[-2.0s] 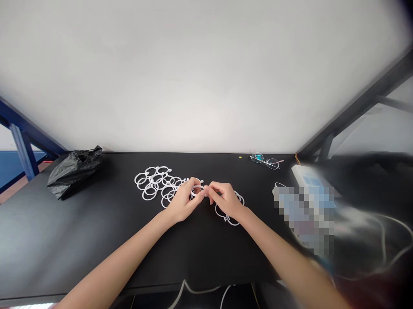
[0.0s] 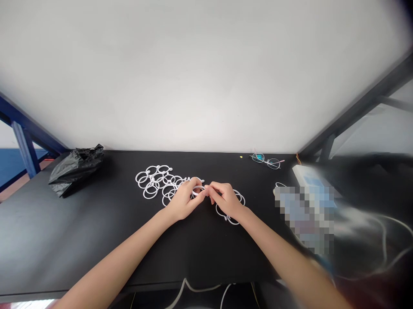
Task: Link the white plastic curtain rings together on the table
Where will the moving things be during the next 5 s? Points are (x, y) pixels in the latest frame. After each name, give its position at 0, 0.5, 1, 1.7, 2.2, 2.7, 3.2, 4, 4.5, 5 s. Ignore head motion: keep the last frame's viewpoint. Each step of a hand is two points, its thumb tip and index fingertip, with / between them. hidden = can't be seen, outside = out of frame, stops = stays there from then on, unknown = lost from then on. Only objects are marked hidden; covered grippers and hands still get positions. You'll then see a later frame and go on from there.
left hand: (206, 189)/(202, 192) (207, 189)/(202, 191) (206, 190)/(203, 191) (207, 190)/(204, 194) (207, 191)/(204, 195) (207, 191)/(205, 195) (207, 192)/(205, 195) (206, 191)/(204, 195) (207, 192)/(205, 194) (206, 192)/(209, 187)

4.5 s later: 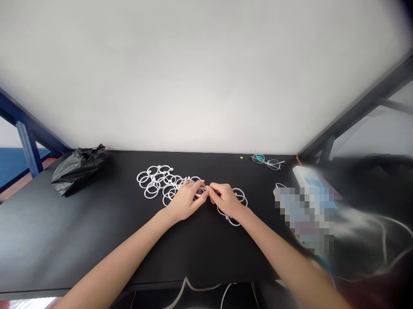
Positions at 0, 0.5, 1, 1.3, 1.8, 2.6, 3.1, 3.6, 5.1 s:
left hand: (207, 192)/(206, 194) (207, 192)/(210, 187) (206, 198)/(209, 195) (198, 198)/(210, 196) (203, 196)/(209, 198) (205, 184)/(191, 188) (206, 188)/(204, 182) (207, 190)/(208, 180) (195, 180)/(197, 178)

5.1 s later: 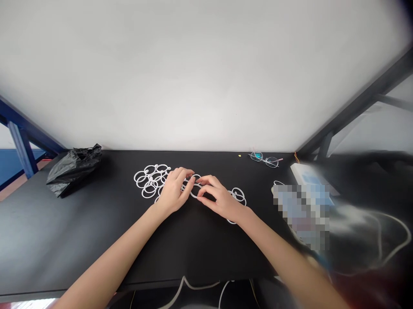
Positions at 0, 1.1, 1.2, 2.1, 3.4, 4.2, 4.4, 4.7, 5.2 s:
small bunch of white curtain rings: (237, 197) (237, 197) (237, 197) (228, 202) (237, 197) (237, 197) (237, 197) (223, 197) (223, 188)
left hand: (193, 179)/(195, 177) (193, 183)/(196, 196) (193, 184)/(195, 198) (206, 195)/(201, 192) (203, 193)/(206, 196) (199, 195)/(194, 208) (204, 190)/(200, 195) (204, 192)/(200, 190) (202, 191)/(200, 189)
right hand: (201, 198)/(200, 201) (200, 195)/(197, 194) (200, 195)/(197, 196) (223, 198)/(221, 197) (203, 192)/(211, 193) (203, 194)/(213, 206) (208, 186)/(220, 197) (213, 186)/(218, 193) (219, 185)/(215, 184)

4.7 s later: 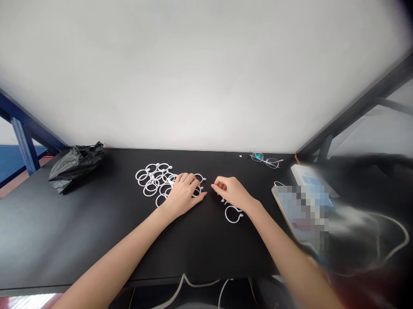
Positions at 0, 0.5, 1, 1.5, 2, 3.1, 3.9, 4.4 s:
small bunch of white curtain rings: (224, 197) (224, 187) (224, 191) (225, 191) (225, 191) (222, 194) (224, 189) (217, 191)
white plastic curtain ring: hidden hidden hidden hidden hidden (211, 201) (212, 207) (213, 211)
left hand: (205, 191)/(201, 189) (203, 190)/(201, 188) (201, 186)/(200, 186) (200, 187)/(200, 187) (200, 187)/(200, 188) (214, 206)/(213, 200) (214, 206)/(212, 206) (209, 197)/(211, 196)
right hand: (213, 185)/(218, 192) (220, 185)/(216, 184) (224, 185)/(218, 183) (225, 180)/(222, 178) (226, 181)/(225, 177) (217, 191)/(215, 186) (223, 183)/(219, 184) (213, 186)/(211, 187)

